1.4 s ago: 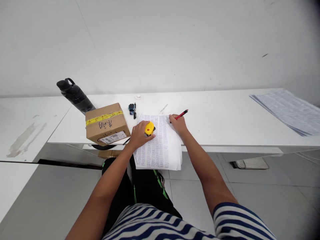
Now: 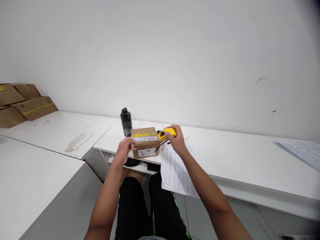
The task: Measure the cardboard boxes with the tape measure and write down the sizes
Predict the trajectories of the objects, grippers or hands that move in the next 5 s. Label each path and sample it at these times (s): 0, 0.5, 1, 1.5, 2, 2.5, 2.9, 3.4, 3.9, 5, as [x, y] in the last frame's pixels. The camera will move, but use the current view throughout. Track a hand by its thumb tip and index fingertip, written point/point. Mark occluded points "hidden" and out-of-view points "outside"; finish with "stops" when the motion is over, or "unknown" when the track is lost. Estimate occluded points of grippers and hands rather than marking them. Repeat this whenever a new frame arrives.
yellow tape measure: [167, 134] [162, 130] [167, 141] [149, 144] [150, 144] [153, 150] [159, 150] [152, 127] [142, 131] [166, 130]
left hand: [133, 138]/[132, 144] [135, 135]/[133, 141] [138, 119]/[135, 125] [148, 127]/[144, 130] [147, 125]/[144, 127] [146, 119]/[145, 127] [142, 121]/[141, 128] [136, 131]/[139, 135] [140, 139]/[136, 134] [142, 139]/[136, 133]
right hand: [166, 132]/[169, 128] [160, 127]/[162, 126] [160, 140]/[166, 133] [145, 145]/[148, 138] [144, 144]/[149, 137] [147, 150]/[153, 141] [155, 151]/[160, 143] [150, 129]/[150, 124] [139, 131]/[139, 127] [166, 131]/[163, 127]

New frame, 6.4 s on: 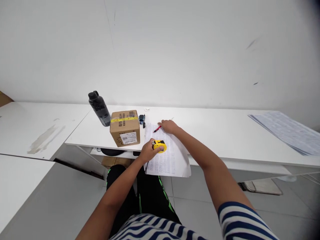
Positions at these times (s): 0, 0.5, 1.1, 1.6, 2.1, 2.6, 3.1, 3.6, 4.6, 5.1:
yellow tape measure: [159, 146] [160, 145] [160, 144] [160, 144] [160, 144] [160, 144] [160, 144] [159, 144] [136, 131] [138, 126]
red pen: [158, 128] [190, 129] [185, 129] [186, 129] [187, 129] [187, 129] [187, 129] [189, 129] [151, 132] [151, 132]
left hand: [162, 147]/[156, 146] [163, 145]/[157, 144] [163, 145]/[157, 144] [163, 146]/[157, 145] [163, 146]/[157, 144] [163, 145]/[157, 145] [163, 146]/[157, 145] [163, 145]/[157, 145] [113, 136]/[113, 137] [115, 124]/[110, 128]
right hand: [164, 126]/[160, 125] [181, 124]/[178, 129] [177, 127]/[178, 133] [177, 127]/[178, 133] [178, 128]/[180, 133] [179, 128]/[180, 133] [179, 128]/[180, 134] [182, 125]/[179, 130] [135, 129]/[138, 117] unknown

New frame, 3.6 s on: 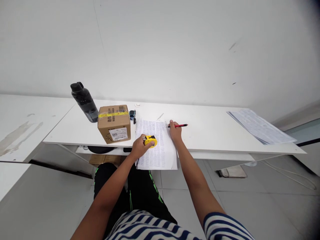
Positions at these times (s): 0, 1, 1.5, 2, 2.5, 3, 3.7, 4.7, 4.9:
yellow tape measure: [150, 141] [126, 128] [128, 122] [130, 117] [115, 132] [118, 130] [138, 115] [131, 118] [132, 119]
red pen: [178, 125] [143, 128] stops
small cardboard box with yellow tape: [114, 123] [114, 123] [114, 123] [114, 123] [114, 123] [114, 123] [112, 131] stops
left hand: [153, 142]/[148, 141] [101, 133]/[101, 134] [103, 121]/[98, 125] [99, 109]/[96, 115] [115, 106]/[111, 111] [114, 102]/[112, 111] [102, 140]/[95, 127] [100, 130]/[95, 124] [100, 130]/[94, 123]
right hand: [171, 121]/[169, 127] [125, 125]/[128, 113] unknown

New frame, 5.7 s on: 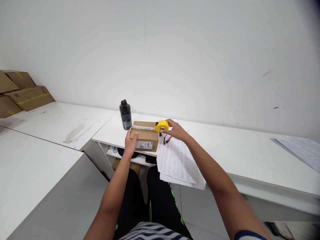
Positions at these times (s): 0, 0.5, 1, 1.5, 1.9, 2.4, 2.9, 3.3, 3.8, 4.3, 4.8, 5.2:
yellow tape measure: [162, 126] [135, 125] [158, 153] [173, 151] [172, 149] stops
red pen: [168, 139] [168, 139] [168, 139] [169, 137] [206, 143] [204, 141] [204, 141] [206, 142] [207, 141] [207, 141] [207, 145] [189, 140]
left hand: [137, 132]/[132, 127] [137, 133]/[130, 128] [155, 157]/[153, 149] [174, 156]/[173, 153] [174, 152]/[173, 148] [172, 148]/[172, 149] [173, 148]/[173, 148] [174, 148]/[174, 146] [173, 150]/[172, 147] [174, 151]/[170, 146] [173, 151]/[170, 145] [169, 150]/[166, 143]
right hand: [161, 131]/[161, 124] [135, 129]/[135, 121] [163, 156]/[157, 146] [177, 135]/[173, 133] [199, 136]/[196, 140] [194, 138]/[197, 144] [195, 138]/[196, 144] [196, 138]/[197, 144] [197, 139]/[198, 145] [198, 139]/[200, 145] [199, 139]/[197, 142] [187, 144]/[188, 134]

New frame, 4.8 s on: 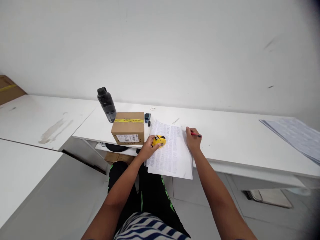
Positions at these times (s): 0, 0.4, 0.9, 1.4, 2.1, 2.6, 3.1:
yellow tape measure: [158, 141] [154, 143] [137, 149] [160, 117] [151, 118] [150, 121] [122, 132]
red pen: [195, 134] [175, 132] [180, 136] stops
left hand: [160, 143]/[157, 137] [152, 147]/[149, 138] [126, 146]/[125, 148] [117, 119]/[113, 120] [119, 120]/[115, 120] [119, 114]/[117, 110] [132, 109]/[132, 111]
right hand: [187, 128]/[185, 131] [173, 137]/[175, 125] [140, 154]/[138, 142] [160, 121]/[163, 109] [152, 122]/[154, 110] [147, 129]/[152, 118] [112, 135]/[123, 123]

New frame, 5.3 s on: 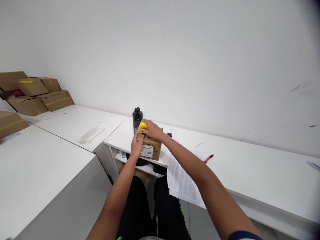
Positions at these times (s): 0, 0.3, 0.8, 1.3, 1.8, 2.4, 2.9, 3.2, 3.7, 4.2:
yellow tape measure: [142, 127] [152, 130] [178, 134] [168, 130] [161, 145] [194, 157] [191, 154] stops
red pen: [209, 159] [209, 159] [209, 159] [209, 159] [209, 159] [207, 149] [223, 158] stops
small cardboard box with yellow tape: hidden [151, 144] [151, 141] [151, 142] [149, 135] stops
right hand: [142, 130]/[141, 122] [152, 132]/[150, 124] [176, 137]/[175, 127] [164, 133]/[164, 124] [161, 149]/[162, 136] [217, 155]/[214, 153] [214, 151]/[209, 156] [210, 153]/[213, 160] [212, 153]/[211, 160] [213, 153]/[212, 160]

